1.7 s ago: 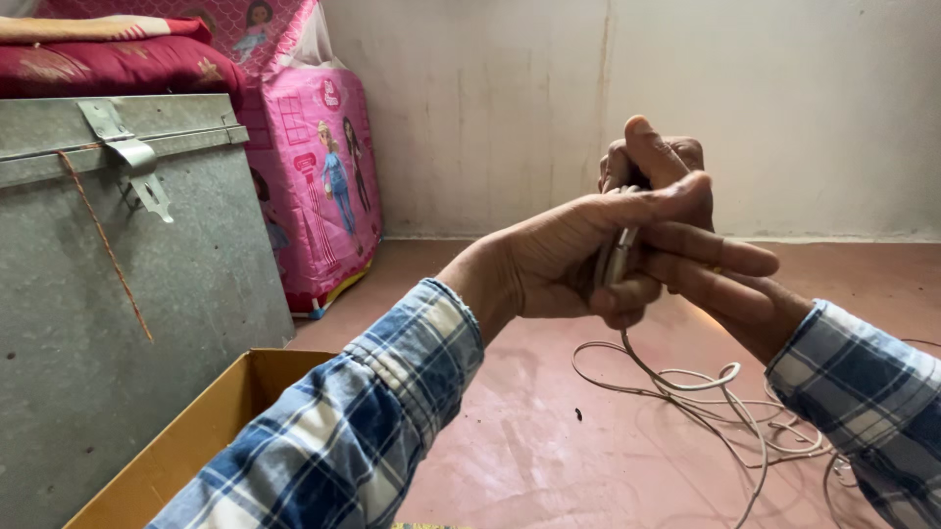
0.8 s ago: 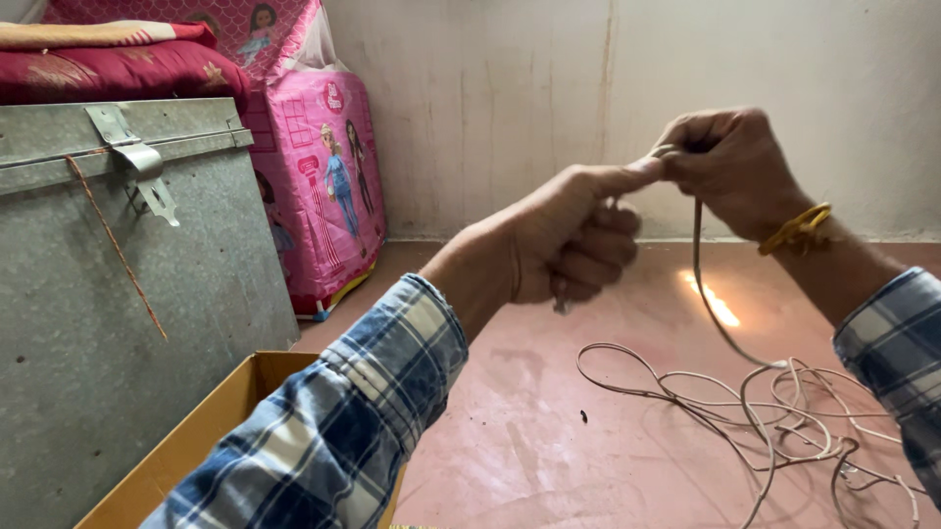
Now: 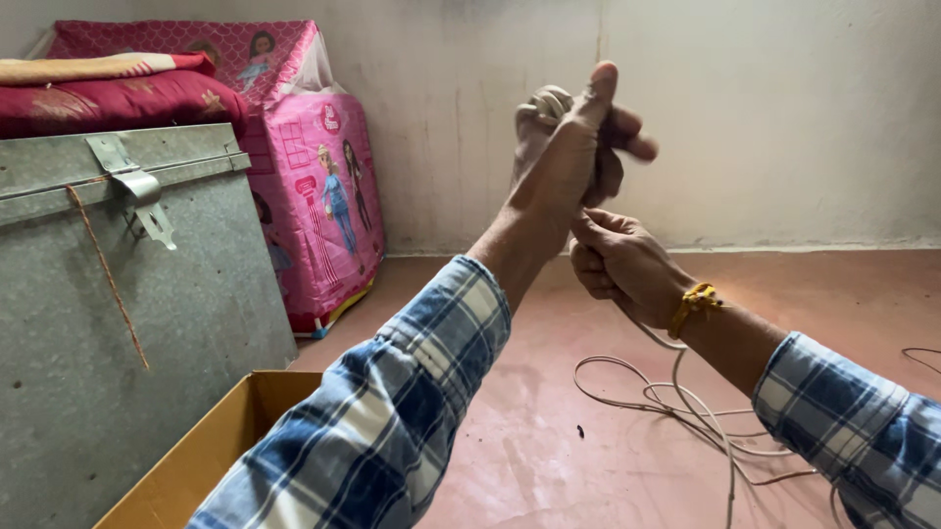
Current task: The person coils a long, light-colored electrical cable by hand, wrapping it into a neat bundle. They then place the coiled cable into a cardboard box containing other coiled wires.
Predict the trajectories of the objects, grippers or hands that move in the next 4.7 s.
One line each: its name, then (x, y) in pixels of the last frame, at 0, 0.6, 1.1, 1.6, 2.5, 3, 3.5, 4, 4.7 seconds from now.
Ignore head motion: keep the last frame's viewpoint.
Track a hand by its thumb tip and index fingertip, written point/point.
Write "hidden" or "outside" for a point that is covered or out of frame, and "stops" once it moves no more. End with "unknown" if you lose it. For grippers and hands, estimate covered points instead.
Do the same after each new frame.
long off-white electrical cable: (550, 112) (532, 76) (577, 128) (505, 5) (482, 96) (558, 141) (601, 141) (619, 187) (551, 166)
left hand: (609, 63)/(620, 130) (616, 96)/(603, 118) outside/(643, 3) outside (530, 142)/(531, 142) (591, 103)/(566, 182) (640, 113)/(611, 161) (626, 99)/(622, 148) (587, 123)/(579, 178)
right hand: (576, 219)/(581, 239) (562, 226)/(544, 240) (639, 168)/(624, 203) (573, 181)/(550, 194) (528, 172)/(537, 175) (592, 138)/(626, 124) (635, 109)/(644, 133) (624, 119)/(619, 155) (572, 225)/(589, 249)

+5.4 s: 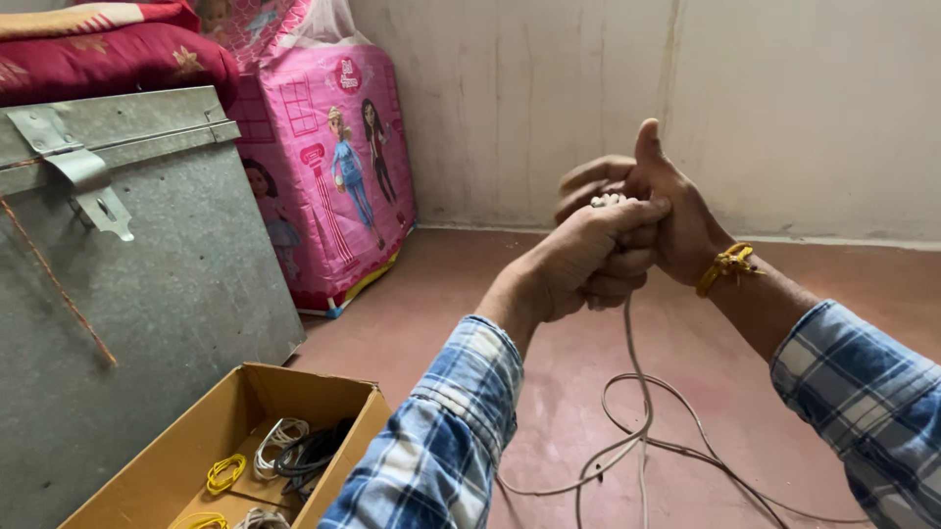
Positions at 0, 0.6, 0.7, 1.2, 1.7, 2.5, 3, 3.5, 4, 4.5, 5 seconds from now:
long off-white electrical cable: (609, 206) (608, 260) (611, 259) (604, 290) (586, 266) (588, 269) (509, 183) (482, 199) (619, 290) (667, 283) (502, 185)
left hand: (660, 198)/(614, 238) (652, 199)/(590, 236) (653, 190)/(591, 232) (662, 195)/(594, 240) (623, 177)/(598, 215) (604, 155)/(585, 208) (551, 145)/(590, 191) (529, 161)/(566, 198) (651, 168)/(612, 203) (668, 156)/(632, 198) (543, 162)/(537, 204)
right hand: (653, 123)/(575, 184) (616, 157)/(611, 202) (622, 144)/(609, 195) (623, 148)/(605, 206) (621, 165)/(576, 219) (607, 206)/(598, 224) (539, 259)/(546, 289) (511, 297)/(525, 317) (592, 256)/(588, 268) (608, 263)/(606, 275) (524, 291)/(525, 306)

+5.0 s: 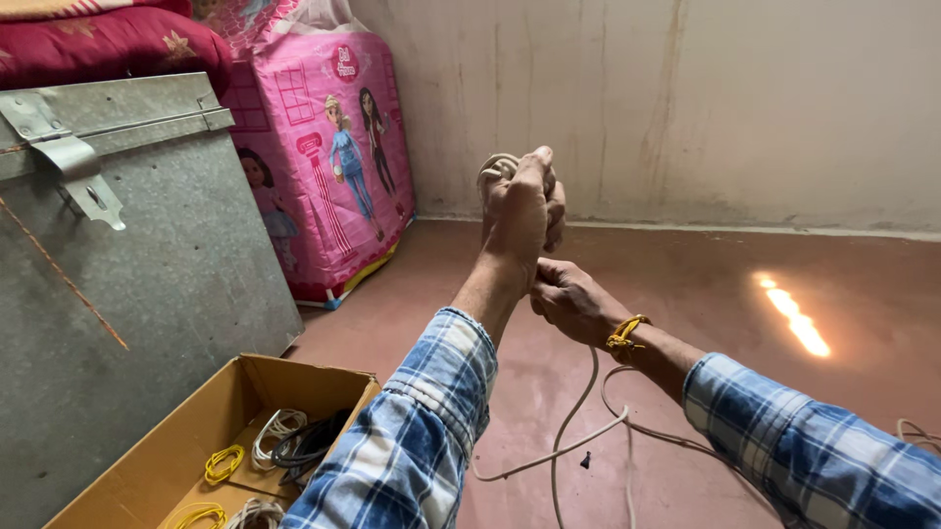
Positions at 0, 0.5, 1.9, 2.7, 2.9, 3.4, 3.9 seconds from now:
long off-white electrical cable: (500, 172) (459, 178) (573, 241) (566, 264) (536, 251) (541, 308) (532, 292)
left hand: (542, 147)/(535, 190) (510, 158)/(517, 197) (616, 241)/(545, 284) (578, 142)/(546, 216) (519, 142)/(513, 204) (609, 214)/(564, 256) (594, 211)/(548, 251)
right hand: (522, 280)/(523, 296) (520, 281)/(521, 310) (635, 208)/(652, 200) (684, 254)/(681, 260) (729, 254)/(725, 253) (644, 283)/(615, 237) (621, 208)/(642, 215)

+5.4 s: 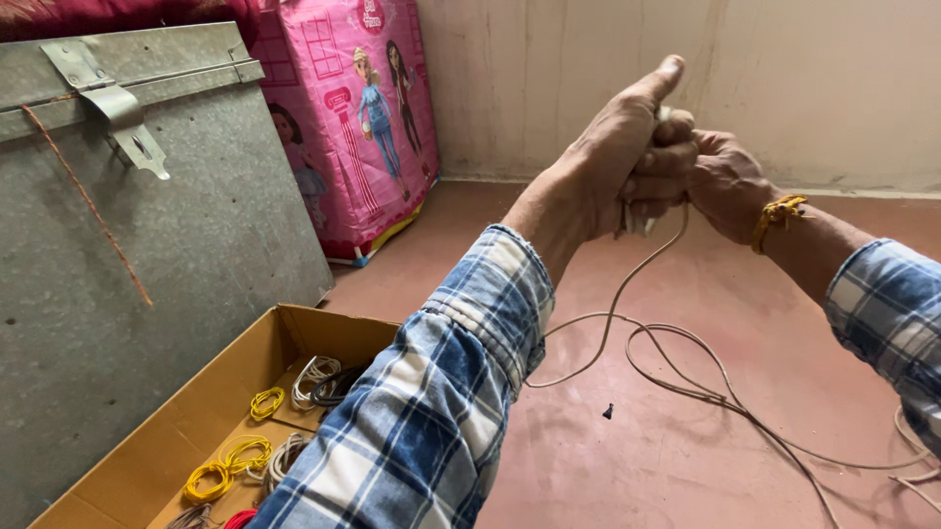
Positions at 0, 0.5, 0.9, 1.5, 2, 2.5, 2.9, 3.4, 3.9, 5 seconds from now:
long off-white electrical cable: (641, 206) (578, 114) (537, 88) (509, 104) (511, 126) (509, 165) (526, 172) (558, 174) (483, 207) (566, 231)
left hand: (668, 49)/(649, 130) (605, 55)/(606, 134) (571, 23)/(591, 119) (585, 66)/(591, 162) (592, 140)/(540, 193) (575, 150)/(544, 192) (604, 187)/(546, 196) (581, 173)/(533, 212) (434, 121)/(457, 166) (599, 121)/(574, 169)
right hand: (649, 158)/(641, 158) (594, 194)/(597, 204) (568, 196)/(567, 215) (540, 231)/(537, 250) (543, 244)/(553, 259) (560, 231)/(581, 220) (601, 184)/(617, 172) (667, 189)/(694, 191) (731, 270)/(748, 255) (670, 157)/(647, 134)

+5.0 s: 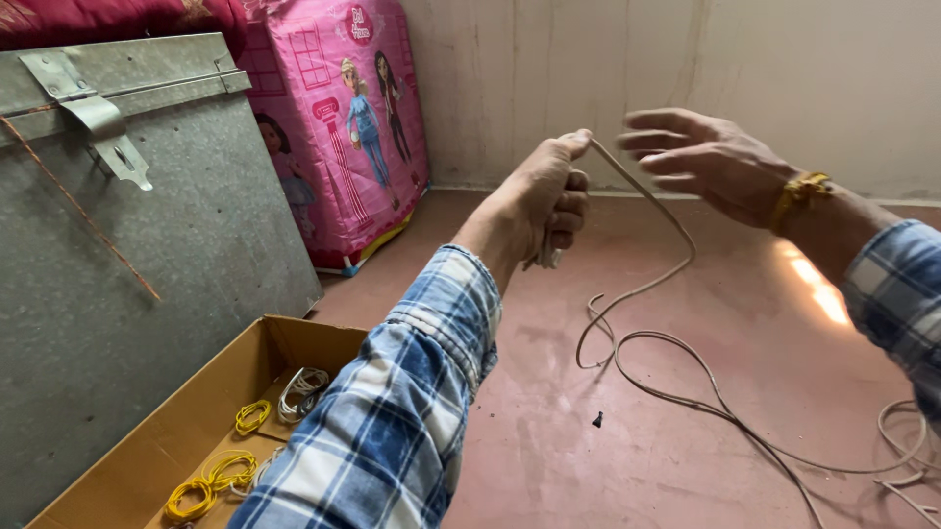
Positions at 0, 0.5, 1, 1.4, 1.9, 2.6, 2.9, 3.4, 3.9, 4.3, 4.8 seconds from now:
long off-white electrical cable: (551, 238) (571, 240) (584, 251) (609, 252) (612, 242) (614, 237) (618, 232) (600, 232) (588, 231) (624, 209) (587, 158)
left hand: (581, 130)/(558, 177) (633, 138)/(583, 198) (630, 135)/(592, 183) (659, 185)/(600, 191) (652, 149)/(608, 164) (645, 109)/(600, 156) (633, 101)/(610, 156) (615, 123)/(597, 153) (606, 110)/(585, 150) (631, 71)/(619, 124) (598, 55)/(597, 120)
right hand: (652, 163)/(630, 142) (636, 140)/(632, 154) (626, 147)/(618, 164) (641, 95)/(590, 171) (623, 105)/(636, 154) (640, 107)/(630, 148) (638, 118)/(622, 146) (616, 132)/(602, 166) (621, 124)/(614, 136) (626, 138)/(619, 145) (582, 198)/(601, 208)

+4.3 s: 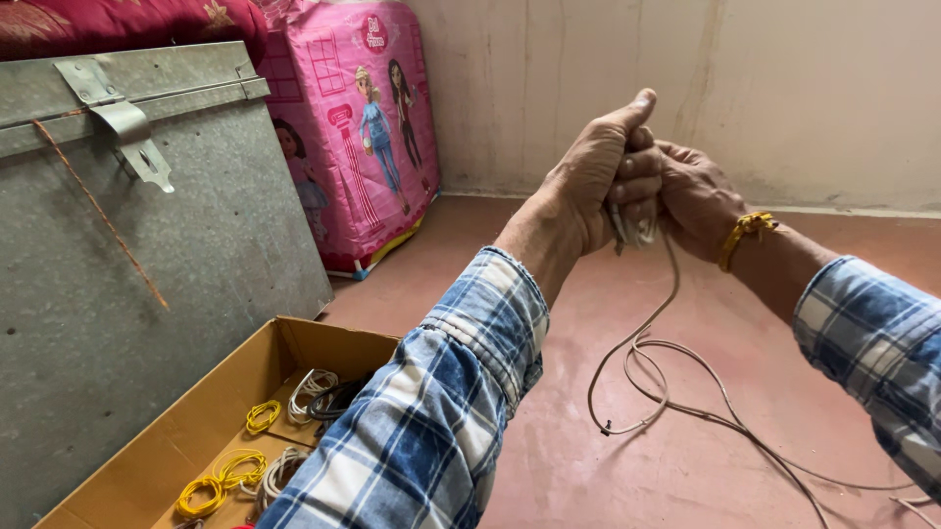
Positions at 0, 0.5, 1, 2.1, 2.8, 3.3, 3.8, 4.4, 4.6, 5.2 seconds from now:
long off-white electrical cable: (634, 220) (597, 170) (520, 120) (489, 158) (544, 253) (580, 222) (554, 208) (592, 228) (617, 236) (559, 116)
left hand: (643, 83)/(630, 136) (610, 68)/(608, 132) (569, 65)/(567, 144) (562, 173)/(526, 208) (563, 204)/(534, 269) (623, 197)/(559, 261) (596, 177)/(554, 241) (636, 143)/(596, 208) (675, 106)/(621, 187) (589, 60)/(613, 132)
right hand: (635, 150)/(629, 156) (591, 208)/(610, 219) (548, 245)/(564, 265) (530, 275)/(550, 294) (585, 238)/(600, 233) (630, 173)/(653, 169) (639, 150)/(663, 147) (670, 134)/(678, 144) (679, 115)/(673, 138) (601, 212)/(607, 234)

